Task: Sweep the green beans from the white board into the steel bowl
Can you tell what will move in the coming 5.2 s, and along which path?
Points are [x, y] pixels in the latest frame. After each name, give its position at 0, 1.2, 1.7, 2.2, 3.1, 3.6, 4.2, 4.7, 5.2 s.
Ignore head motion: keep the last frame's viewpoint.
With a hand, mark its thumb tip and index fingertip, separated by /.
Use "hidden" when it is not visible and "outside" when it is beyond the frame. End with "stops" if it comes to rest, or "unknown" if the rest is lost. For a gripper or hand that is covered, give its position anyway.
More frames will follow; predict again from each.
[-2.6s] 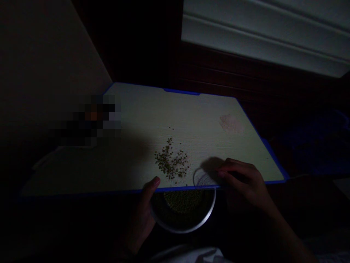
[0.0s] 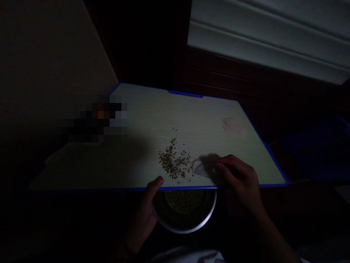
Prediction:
clear plastic protractor: [204, 169] [205, 172] [203, 174] [204, 167] [200, 177] [204, 177] [206, 170] [205, 168] [216, 149]
right hand: [218, 167]/[215, 166] [218, 169]/[215, 169] [217, 171]/[214, 172] [220, 167]/[217, 167] [214, 176]/[209, 175] [222, 184]/[221, 183] [219, 180]/[217, 178] [219, 179]/[215, 178] [228, 154]/[225, 154]

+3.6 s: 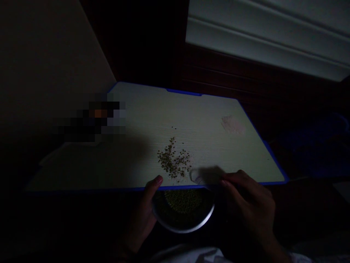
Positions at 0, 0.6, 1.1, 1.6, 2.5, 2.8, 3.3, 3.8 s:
clear plastic protractor: [203, 176] [205, 170] [205, 168] [216, 147] [204, 148] [200, 151] [216, 139] [230, 153]
right hand: [222, 183]/[221, 182] [219, 180]/[217, 178] [219, 178]/[215, 177] [227, 153]/[225, 152] [216, 154]/[212, 154] [212, 157]/[207, 157] [225, 143]/[222, 143] [244, 153]/[243, 153]

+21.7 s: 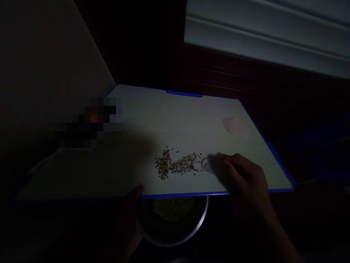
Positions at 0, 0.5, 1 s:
clear plastic protractor: [213, 166] [205, 170] [203, 178]
right hand: [224, 165]/[220, 164] [218, 169]/[213, 169] [214, 172]/[209, 174]

